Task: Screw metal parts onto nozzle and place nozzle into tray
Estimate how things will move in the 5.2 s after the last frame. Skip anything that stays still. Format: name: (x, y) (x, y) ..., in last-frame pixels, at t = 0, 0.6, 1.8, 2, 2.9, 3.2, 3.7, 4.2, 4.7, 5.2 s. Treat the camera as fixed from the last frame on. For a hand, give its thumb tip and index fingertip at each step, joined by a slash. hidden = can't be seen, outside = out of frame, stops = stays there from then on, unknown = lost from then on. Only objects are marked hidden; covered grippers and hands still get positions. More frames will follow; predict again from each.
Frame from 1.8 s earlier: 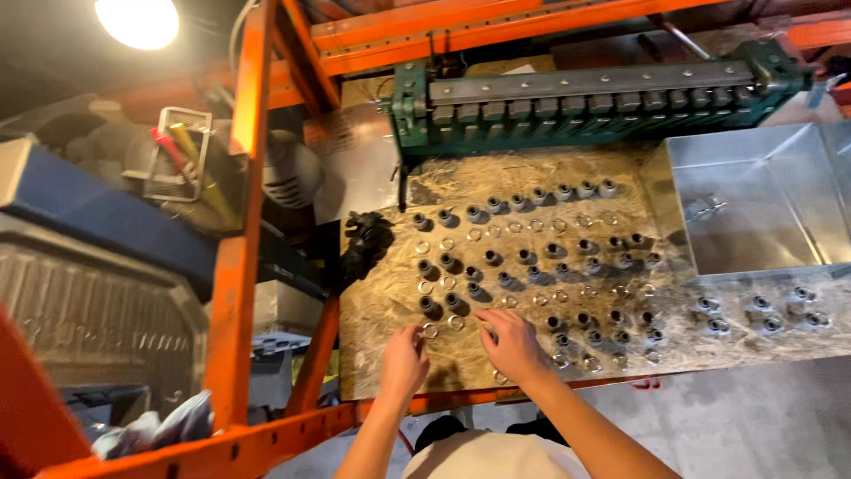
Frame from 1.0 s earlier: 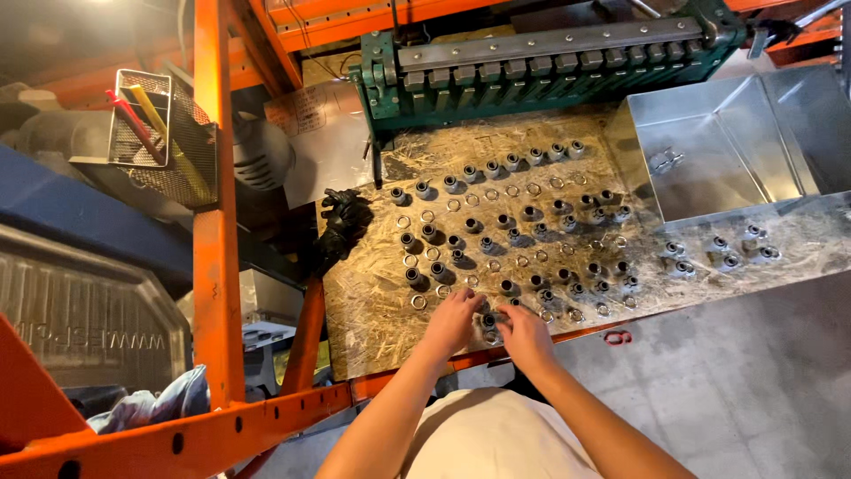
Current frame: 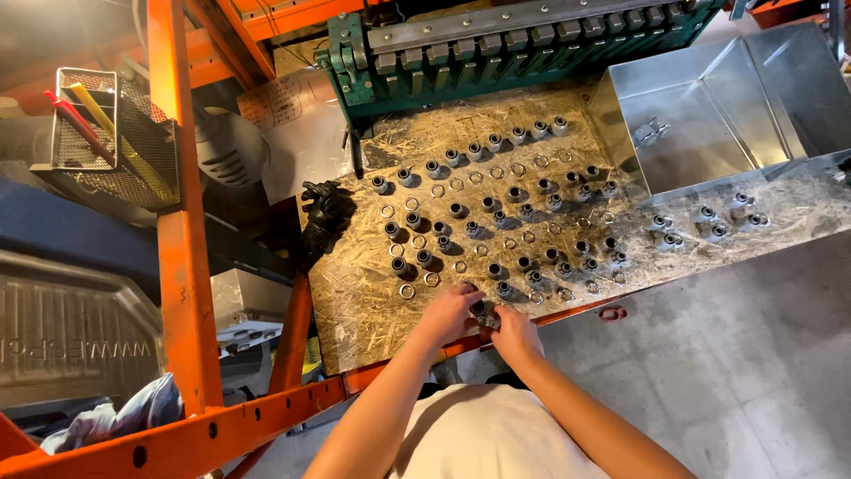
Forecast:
gray threaded nozzle: (479, 311) (482, 316) (443, 304) (434, 287) (445, 260) (450, 263) (444, 261) stops
thin silver ring nut: (487, 329) hidden (482, 314) (467, 292) (464, 261) (464, 262) (458, 257) stops
left hand: (474, 321)/(485, 294) (469, 310)/(485, 302) (455, 312)/(447, 295) (452, 295)/(444, 274) (455, 278)/(447, 248) (455, 282)/(451, 248) (450, 276)/(442, 244) stops
right hand: (496, 331)/(494, 313) (499, 324)/(491, 306) (469, 324)/(479, 315) (466, 303)/(467, 289) (469, 278)/(467, 251) (472, 259)/(466, 247) (462, 267)/(455, 254) (473, 240)/(454, 254) (462, 242)/(457, 255) (460, 253)/(448, 247)

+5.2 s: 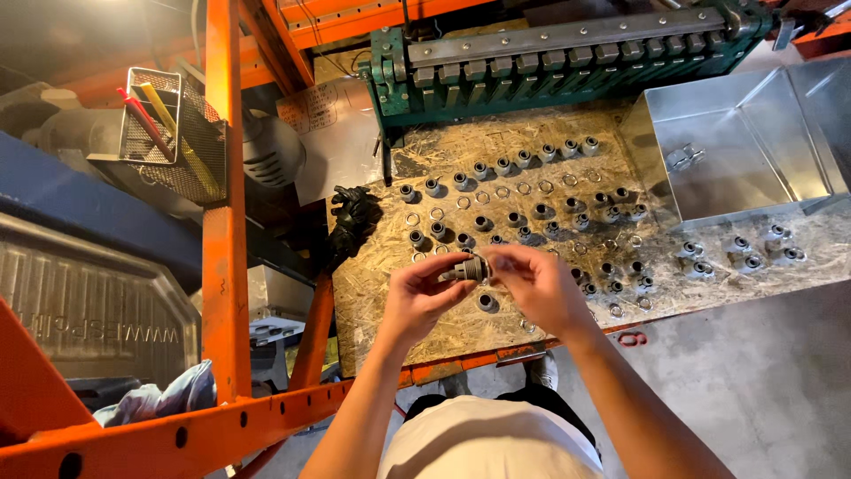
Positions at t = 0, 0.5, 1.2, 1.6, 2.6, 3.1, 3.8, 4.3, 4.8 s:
gray threaded nozzle: (468, 270) (468, 263) (477, 254) (480, 251) (481, 251) (490, 254) (492, 255) (499, 258) (503, 255)
thin silver ring nut: (485, 269) (484, 262) (492, 253) (495, 251) (497, 254) (506, 256) (505, 256) (513, 259) (515, 255)
left hand: (479, 290)/(469, 256) (474, 284)/(465, 252) (486, 275)/(477, 241) (488, 269)/(478, 238) (488, 270)/(478, 238) (494, 272)/(484, 239) (497, 273)/(488, 240) (503, 280)/(495, 244) (503, 282)/(501, 239)
right hand: (490, 266)/(477, 260) (485, 279)/(482, 234) (496, 259)/(491, 244) (493, 260)/(492, 236) (495, 277)/(495, 239) (504, 267)/(503, 240) (511, 254)/(503, 247) (515, 270)/(510, 248) (520, 269)/(519, 250)

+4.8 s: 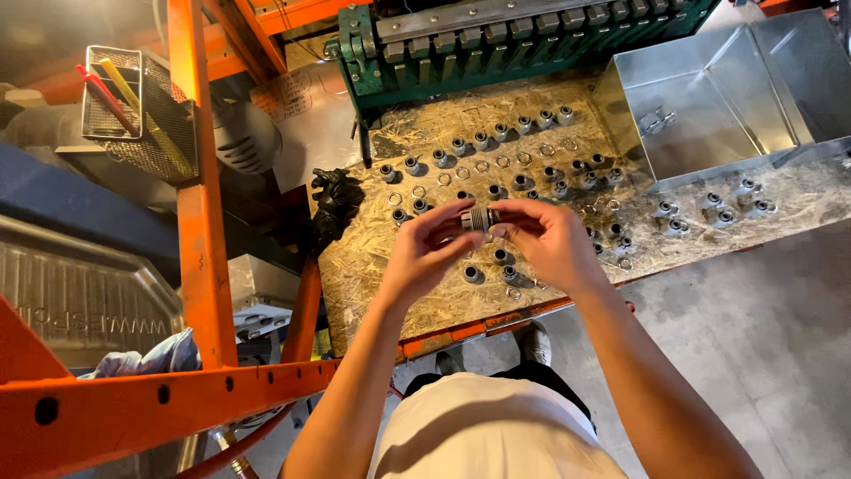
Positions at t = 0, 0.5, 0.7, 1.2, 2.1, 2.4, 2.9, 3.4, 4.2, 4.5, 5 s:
gray threaded nozzle: (477, 218) (479, 219) (478, 219) (478, 214) (577, 173) (585, 168) (582, 167) (565, 180) (543, 180) stops
metal hex cap fitting: (472, 274) (472, 274) (472, 274) (472, 274) hidden hidden hidden (456, 280) (506, 198) stops
left hand: (479, 244)/(475, 204) (478, 231)/(469, 205) (476, 230)/(470, 204) (479, 224)/(472, 201) (582, 177)/(572, 163) (593, 167)/(576, 155) (563, 168)/(557, 159) (470, 283)/(465, 271) (531, 197)/(518, 167) (535, 200)/(522, 171) (540, 211)/(529, 148)
right hand: (495, 230)/(493, 213) (494, 228)/(492, 213) (491, 228)/(492, 214) (489, 227)/(487, 200) (585, 194)/(579, 164) (588, 193)/(582, 159) (592, 189)/(584, 160) (569, 198)/(563, 169) (542, 203)/(538, 161) (542, 205)/(541, 169) (542, 206)/(539, 174)

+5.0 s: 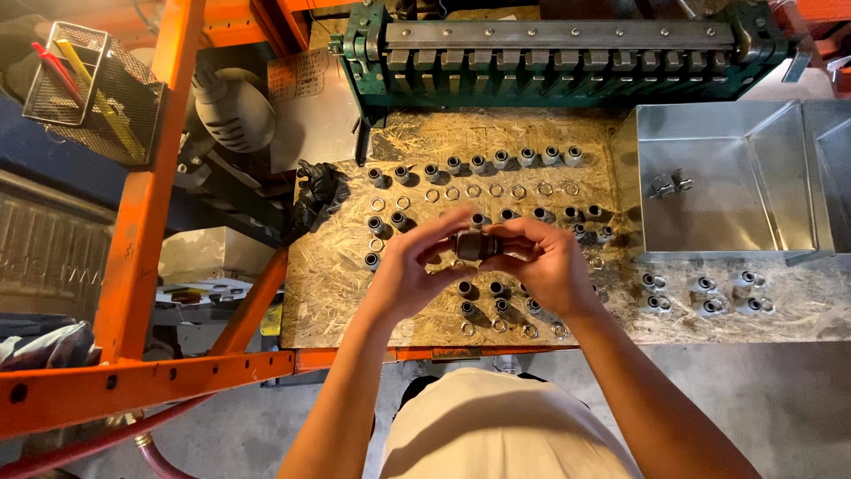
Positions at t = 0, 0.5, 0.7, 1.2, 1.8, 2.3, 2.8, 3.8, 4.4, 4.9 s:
left hand: (476, 274)/(476, 208) (457, 237)/(462, 222) (469, 265)/(459, 203) (470, 240)/(470, 230) (465, 227)/(473, 237) (480, 262)/(469, 209) (488, 259)/(482, 211) (479, 250)/(484, 216) (484, 255)/(488, 222) (478, 259)/(478, 225)

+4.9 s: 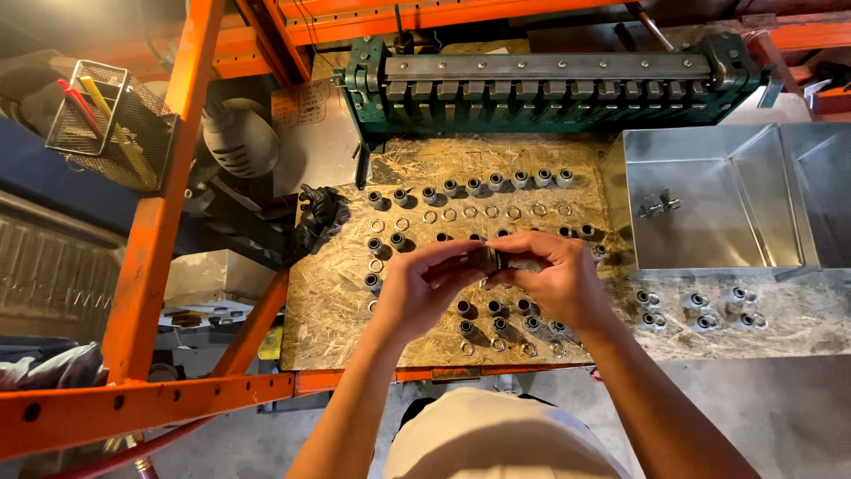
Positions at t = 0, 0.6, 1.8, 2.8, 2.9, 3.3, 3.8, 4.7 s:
gray threaded nozzle: (495, 259) (504, 259) (640, 210) (653, 207) stops
gray threaded nozzle: (465, 329) (465, 329) (465, 329) (465, 329) (465, 329) (465, 329) (467, 327) (448, 308)
left hand: (477, 278)/(477, 245) (489, 272)/(489, 244) (491, 366)/(495, 365) (466, 371)/(473, 369) (465, 368)/(469, 369) (448, 350)/(444, 337) (473, 345)/(478, 317) (453, 321)/(452, 296)
right hand: (485, 281)/(491, 248) (495, 281)/(493, 243) (633, 215)/(643, 213) (656, 203)/(655, 201) (633, 215)/(634, 214) (532, 288)/(531, 281) (510, 321)/(508, 313) (461, 358)/(465, 339)

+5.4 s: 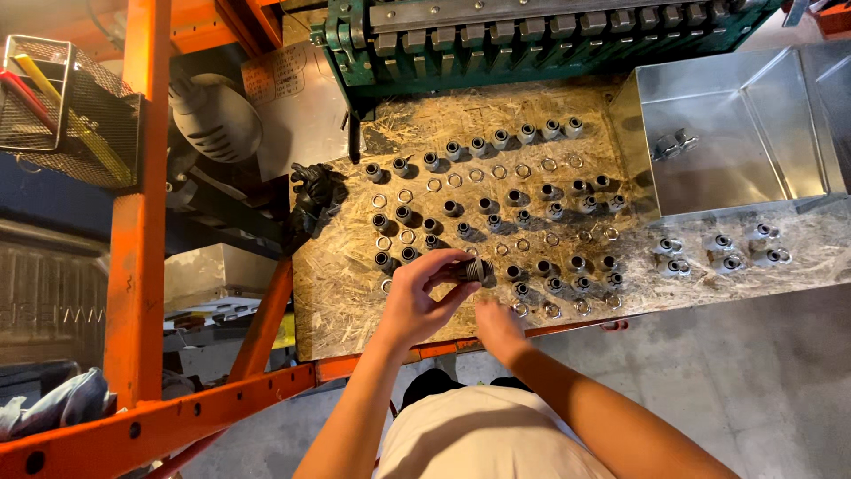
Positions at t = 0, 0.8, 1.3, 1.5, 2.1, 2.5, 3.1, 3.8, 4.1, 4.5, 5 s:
gray threaded nozzle: (469, 271) (472, 255) (476, 250) (471, 247) (468, 242) (473, 242) (471, 240) (477, 237) stops
thin silver ring nut: (484, 298) (502, 247) (498, 249) (495, 245) (491, 240) (495, 237) (494, 235) (498, 234) stops
left hand: (474, 286)/(472, 259) (474, 276)/(472, 241) (480, 272)/(480, 238) (477, 270)/(473, 235) (477, 264)/(469, 227) (481, 259)/(476, 227) (479, 259)/(471, 224) (483, 254)/(475, 220) (488, 252)/(478, 216) stops
right hand: (482, 323)/(484, 318) (507, 268)/(502, 238) (504, 273)/(500, 240) (506, 268)/(495, 239) (493, 255)/(485, 225) (501, 238)/(485, 236) (496, 246)/(487, 228) (500, 236)/(497, 253) (506, 233)/(493, 224) (496, 233)/(484, 202) (510, 225)/(491, 213)

